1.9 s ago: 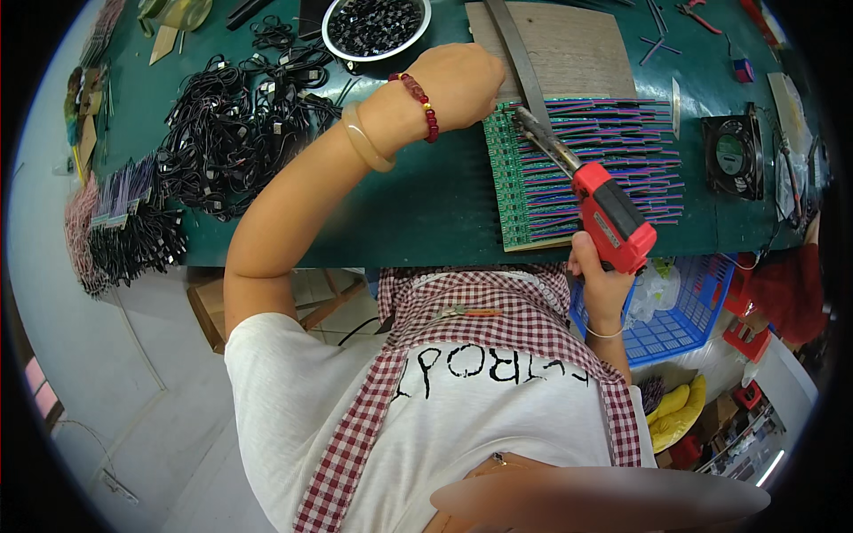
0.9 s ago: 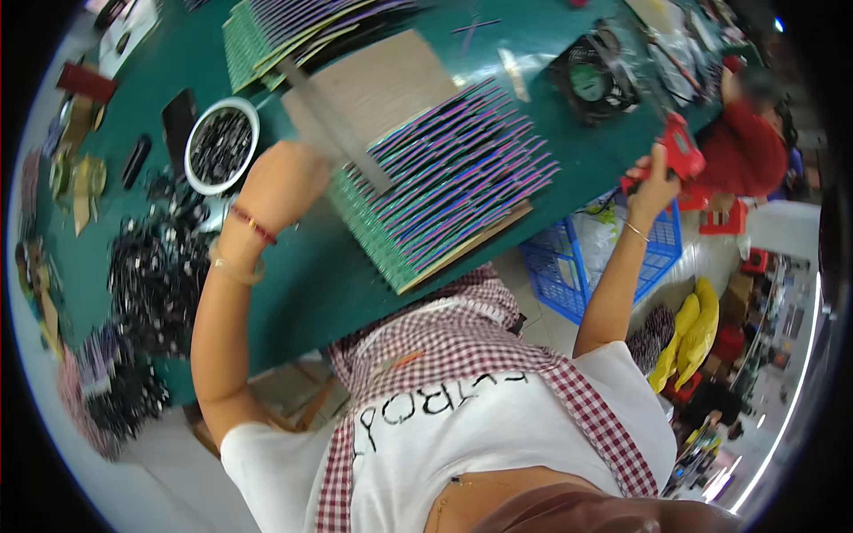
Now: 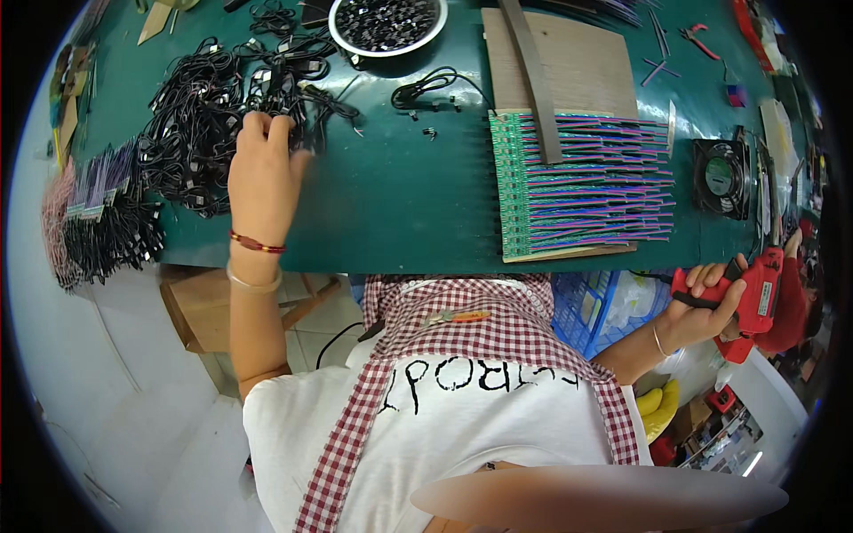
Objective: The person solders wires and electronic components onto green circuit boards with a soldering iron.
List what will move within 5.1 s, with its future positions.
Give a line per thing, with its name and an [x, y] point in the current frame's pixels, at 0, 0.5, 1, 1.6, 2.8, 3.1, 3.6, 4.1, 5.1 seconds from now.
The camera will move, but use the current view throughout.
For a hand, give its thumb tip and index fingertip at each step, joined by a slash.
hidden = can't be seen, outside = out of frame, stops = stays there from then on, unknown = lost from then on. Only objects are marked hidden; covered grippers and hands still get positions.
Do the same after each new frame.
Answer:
red soldering gun: [757, 290] [755, 280] [744, 264] [667, 218] [641, 187] [620, 203] [612, 217] [628, 200] [627, 234]
bundled black USB cable: hidden hidden [289, 145] [421, 154] [485, 230] [492, 233] [490, 236] [493, 234] hidden
left hand: [291, 143]/[286, 123] [306, 154]/[319, 151] [295, 149]/[286, 141] [443, 151]/[444, 144] [517, 224]/[509, 226] [524, 234]/[521, 234] [523, 238]/[519, 240] [524, 230]/[519, 226] [490, 120]/[486, 114]
right hand: [743, 286]/[740, 254] [738, 277]/[734, 245] [726, 264]/[721, 231] [601, 233]/[625, 193] [585, 213]/[595, 186] [559, 236]/[563, 217] [553, 245]/[560, 223] [557, 231]/[565, 213] [594, 250]/[596, 227]

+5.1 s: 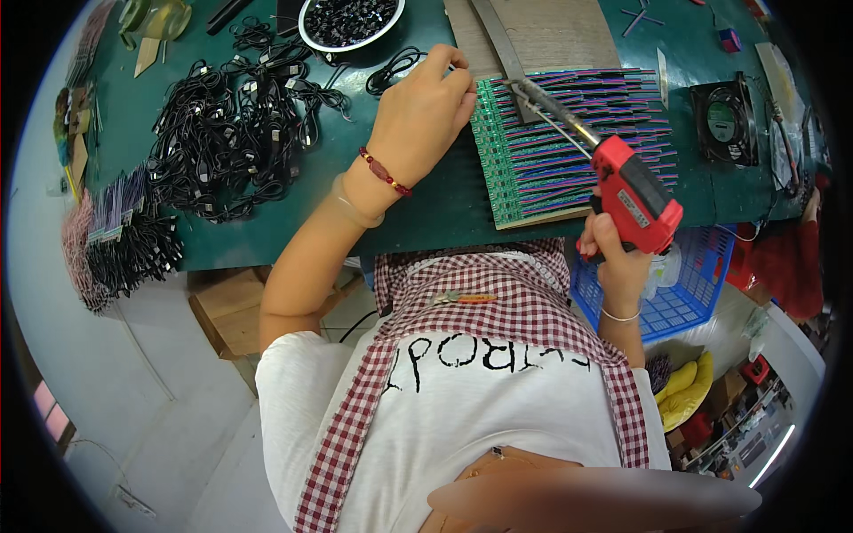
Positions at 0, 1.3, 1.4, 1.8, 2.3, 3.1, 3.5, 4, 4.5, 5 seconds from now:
red soldering gun: [632, 195] [611, 198] [608, 198] [607, 199] [607, 201] [604, 203] [599, 207] [610, 208] [645, 201] [661, 194]
left hand: [470, 93]/[464, 89] [471, 89]/[468, 84] [471, 90]/[469, 84] [471, 88]/[468, 83] [474, 88]/[466, 83] [470, 88]/[462, 85] [468, 91]/[463, 88] [468, 92]/[463, 87] [307, 123]/[289, 109] [301, 132]/[292, 130]
right hand: [597, 215]/[599, 191] [579, 221]/[586, 216] [576, 220]/[584, 216] [573, 220]/[581, 220] [573, 220]/[579, 222] [572, 222]/[578, 222] [564, 231]/[574, 217] [578, 228]/[586, 208] [607, 215]/[612, 196] [623, 208]/[625, 186]

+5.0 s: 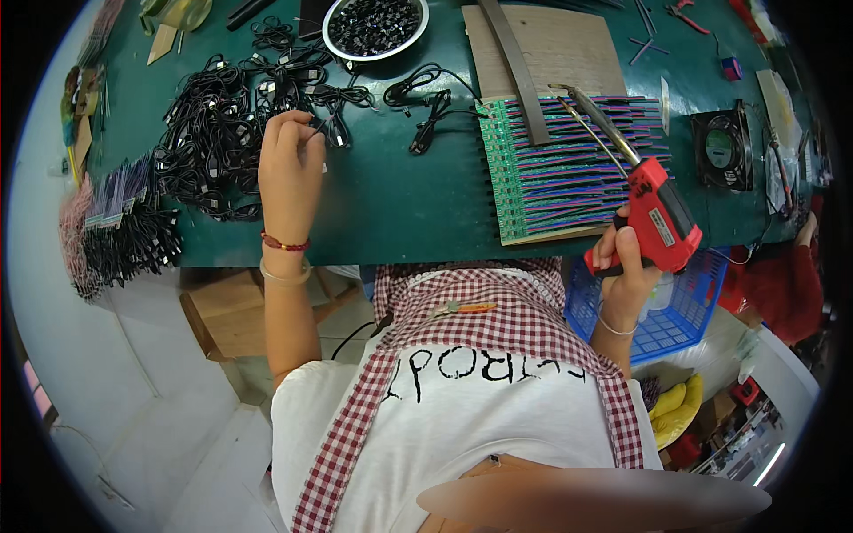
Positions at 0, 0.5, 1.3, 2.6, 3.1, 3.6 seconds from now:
red soldering gun: [658, 215] [625, 219] [606, 251] stops
left hand: [317, 136]/[308, 133] [469, 121]/[473, 108] [480, 129]/[478, 126] [479, 135]/[478, 131] unknown
right hand: [622, 228]/[624, 207] [590, 236]/[593, 222] [568, 266]/[572, 251] [559, 275]/[563, 257] [567, 271]/[577, 243] [569, 270]/[577, 242]

